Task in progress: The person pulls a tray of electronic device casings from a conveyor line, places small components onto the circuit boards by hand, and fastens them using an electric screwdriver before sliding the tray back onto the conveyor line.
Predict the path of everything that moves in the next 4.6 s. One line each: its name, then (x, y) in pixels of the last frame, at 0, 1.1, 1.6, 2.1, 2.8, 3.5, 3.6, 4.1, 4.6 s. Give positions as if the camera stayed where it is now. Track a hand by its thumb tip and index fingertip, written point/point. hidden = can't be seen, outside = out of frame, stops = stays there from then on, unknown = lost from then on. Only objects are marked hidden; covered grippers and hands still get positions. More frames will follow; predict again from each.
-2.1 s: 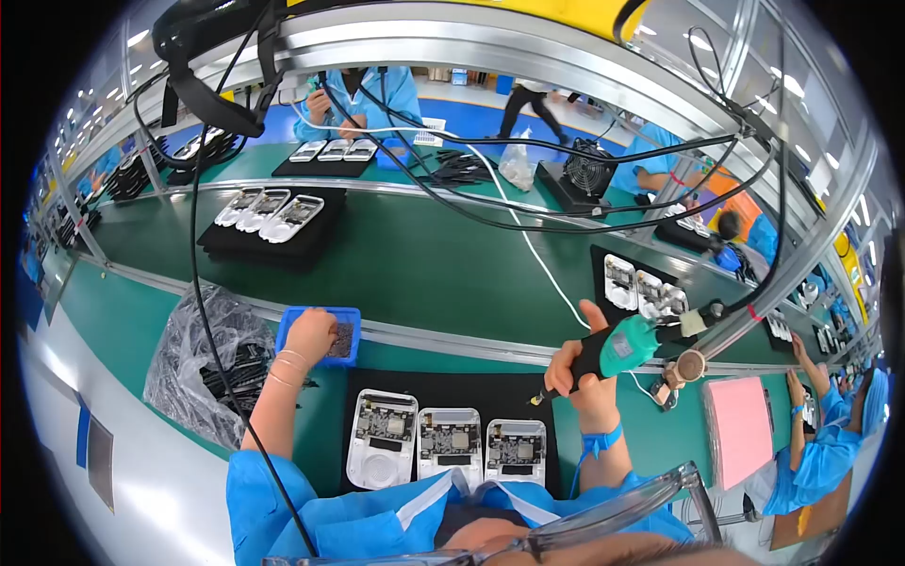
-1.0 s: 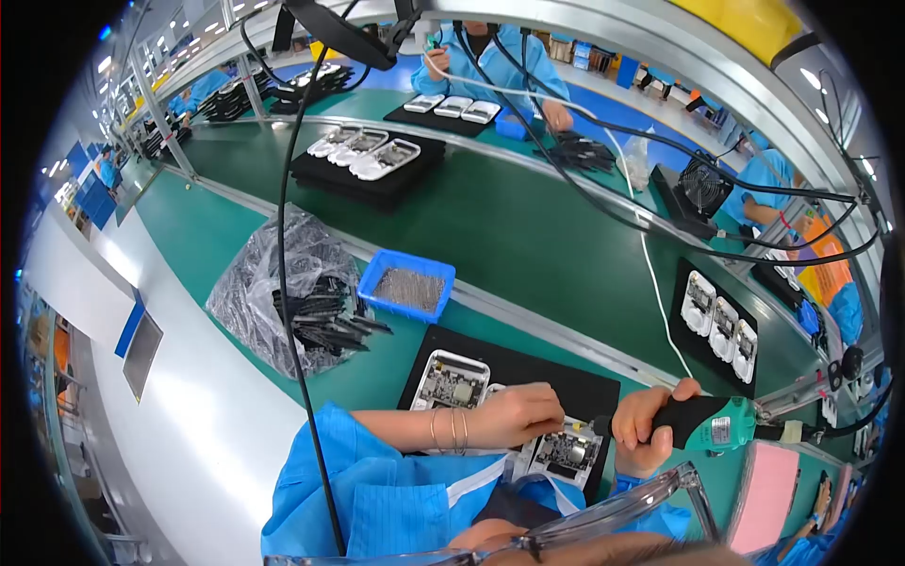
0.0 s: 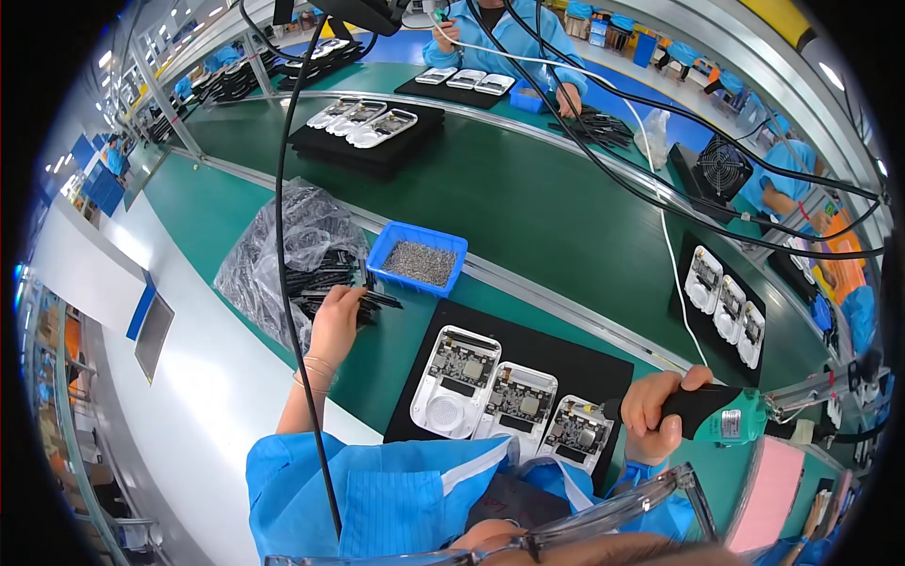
green and black electric screwdriver: (707, 415) (706, 393) (680, 374) (646, 365) (625, 349) (737, 413) (734, 407) (724, 398) (718, 420)
thin black plastic strip: hidden (351, 252) (539, 370) (555, 376) stops
left hand: (361, 306)/(364, 294) (355, 259)/(354, 251) (537, 385)/(551, 375) (544, 383)/(559, 370) (548, 382)/(558, 370) (438, 263)/(434, 260) (439, 261)/(436, 259) (507, 318)/(523, 311) (577, 408)/(583, 401)
right hand: (673, 428)/(683, 384) (670, 402)/(682, 359) (627, 375)/(641, 340) (597, 365)/(609, 345) (579, 354)/(596, 341) (701, 402)/(715, 379) (695, 397)/(712, 374) (677, 390)/(696, 361) (670, 423)/(683, 383)

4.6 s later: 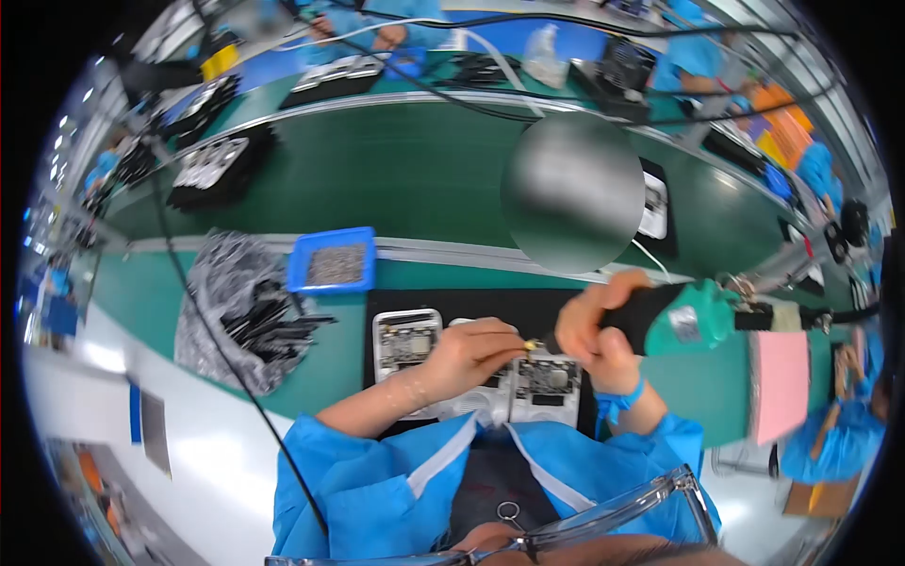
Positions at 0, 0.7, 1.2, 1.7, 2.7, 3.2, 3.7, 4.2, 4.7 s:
green and black electric screwdriver: (665, 320) (659, 334) (684, 326) (693, 330) (656, 321) (697, 329) (693, 333) (667, 327) (664, 331)
thin black plastic strip: hidden (291, 303) (292, 292) (503, 337) (587, 348) (577, 351) (567, 354) stops
left hand: (518, 355)/(521, 346) (290, 303)/(291, 297) (290, 323)/(301, 306) (486, 350)/(493, 336) (575, 362)/(589, 346) (572, 354)/(585, 330) (347, 260)/(340, 260) (340, 246)/(337, 246) (475, 332)/(485, 324)
right hand: (605, 341)/(609, 292) (608, 348)/(617, 309) (631, 332)/(643, 301) (640, 339)/(650, 310) (606, 333)/(624, 315) (642, 329)/(657, 299) (639, 335)/(642, 304) (598, 338)/(610, 301) (592, 346)/(603, 300)

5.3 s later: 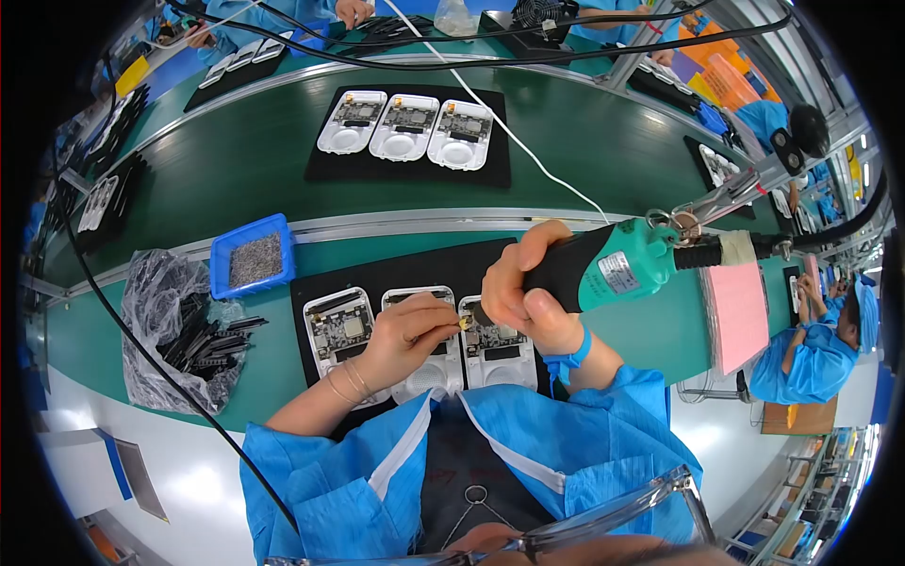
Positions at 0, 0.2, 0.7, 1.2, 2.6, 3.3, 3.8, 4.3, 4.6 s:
green and black electric screwdriver: (600, 269) (599, 290) (571, 265) (558, 267) (594, 222) (653, 243) (678, 254) (608, 248) (603, 243)
left hand: (455, 333)/(452, 323) (458, 330)/(457, 317) (492, 380)/(495, 334) (501, 381)/(504, 332) (308, 226)/(299, 232) (506, 310)/(504, 299) (523, 311)/(523, 293) (551, 365)/(543, 319) (557, 362)/(549, 317)
right hand: (523, 306)/(522, 260) (520, 321)/(526, 272) (504, 284)/(515, 251) (495, 287)/(503, 259) (544, 252)/(548, 214) (603, 276)/(593, 232) (630, 285)/(629, 243) (562, 275)/(566, 242) (561, 268)/(565, 239)

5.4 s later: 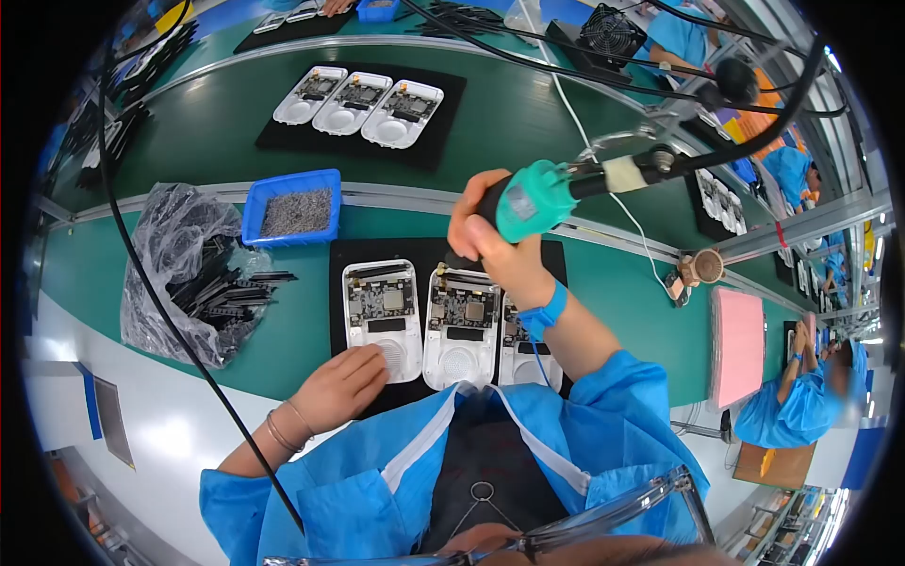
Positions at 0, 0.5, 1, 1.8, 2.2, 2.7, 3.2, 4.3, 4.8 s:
green and black electric screwdriver: (523, 204) (570, 211) (562, 212) (549, 198) (567, 197) (562, 204) (569, 201) (409, 197) (615, 224)
left hand: (373, 390)/(382, 372) (312, 224)/(314, 214) (325, 210)/(320, 208) (349, 192)/(344, 193) (428, 274)/(428, 267) (457, 290)/(445, 283) (431, 296)/(431, 272) (442, 330)/(432, 286) (304, 162)/(301, 149)
right hand: (460, 220)/(470, 196) (507, 233)/(513, 196) (502, 235)/(507, 202) (483, 227)/(491, 193) (503, 226)/(505, 189) (506, 237)/(507, 200) (505, 226)/(509, 187) (380, 227)/(386, 214) (560, 228)/(570, 201)

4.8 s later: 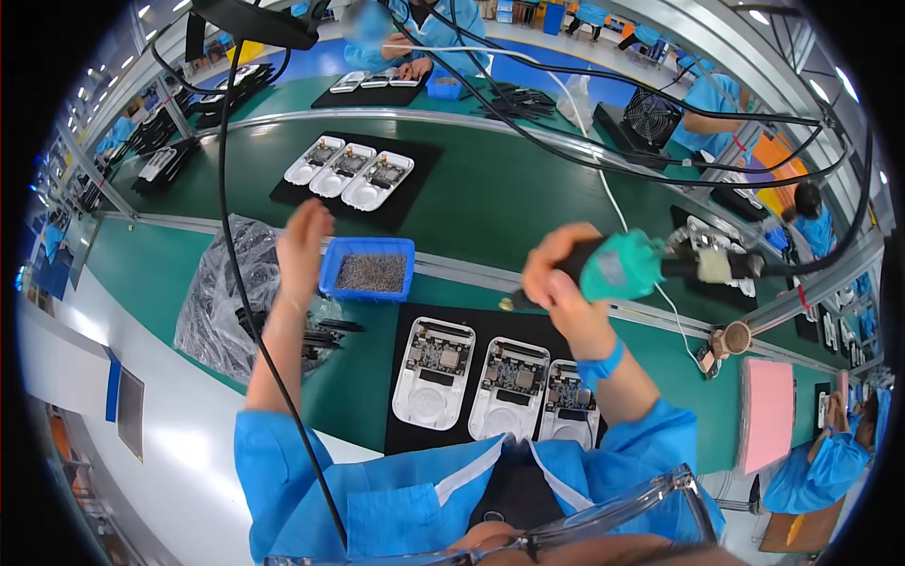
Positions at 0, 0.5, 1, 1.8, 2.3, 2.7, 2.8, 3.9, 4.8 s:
green and black electric screwdriver: (602, 270) (708, 367) (715, 368) (705, 371) (695, 376) (687, 365) (692, 353) (661, 329) (650, 356)
black tray with three white casings: (345, 173) (344, 169) (346, 157) (513, 397) (524, 392) stops
left hand: (319, 216)/(318, 204) (312, 191)/(312, 192) (341, 212)/(332, 210) (493, 468)/(507, 461) (394, 387)/(389, 366) (412, 333)/(408, 318) (401, 290)/(396, 277) (524, 375)/(515, 367) (509, 397)/(506, 384)
right hand: (544, 278)/(554, 250) (674, 360)/(687, 346) (684, 358)/(696, 345) (675, 366)/(685, 357) (666, 371)/(675, 361) (658, 362)/(666, 354) (663, 350)/(674, 341) (614, 351)/(616, 312) (613, 386)/(608, 343)

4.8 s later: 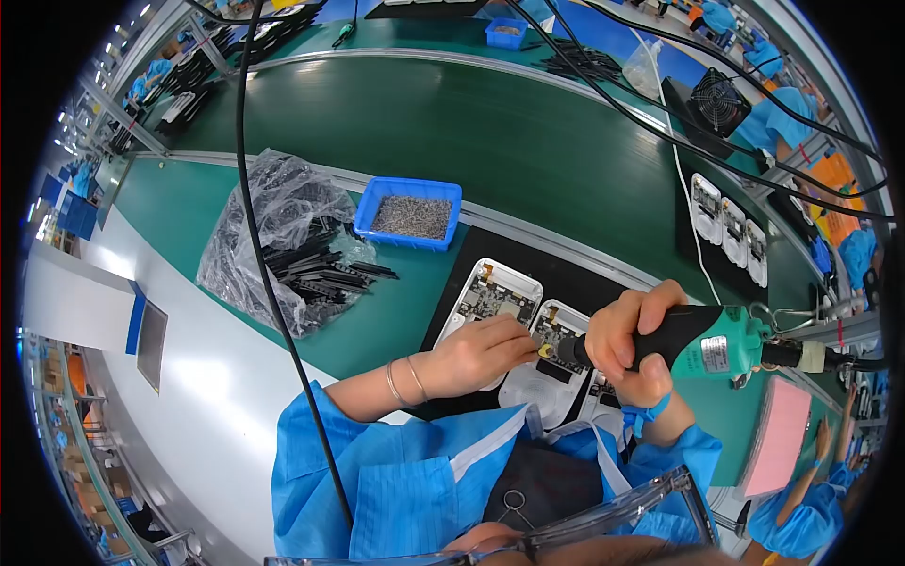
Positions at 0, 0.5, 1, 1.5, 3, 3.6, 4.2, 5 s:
green and black electric screwdriver: (693, 342) (692, 339) (709, 334) (723, 306) (611, 229) (782, 336) (755, 326) (745, 356)
thin black plastic strip: hidden (333, 258) (362, 236) (502, 279) hidden (508, 278) stops
left hand: (529, 363)/(529, 348) (340, 285)/(337, 268) (353, 262)/(356, 245) (499, 283)/(501, 268) (537, 295)/(546, 278) (425, 215)/(422, 213) (559, 317)/(574, 309) (446, 278)/(446, 269)
right hand: (649, 369)/(648, 319) (639, 358)/(649, 314) (671, 346)/(670, 311) (670, 306)/(678, 275) (562, 247)/(572, 225) (759, 354)/(770, 263) (709, 339)/(708, 276) (714, 373)/(715, 312)

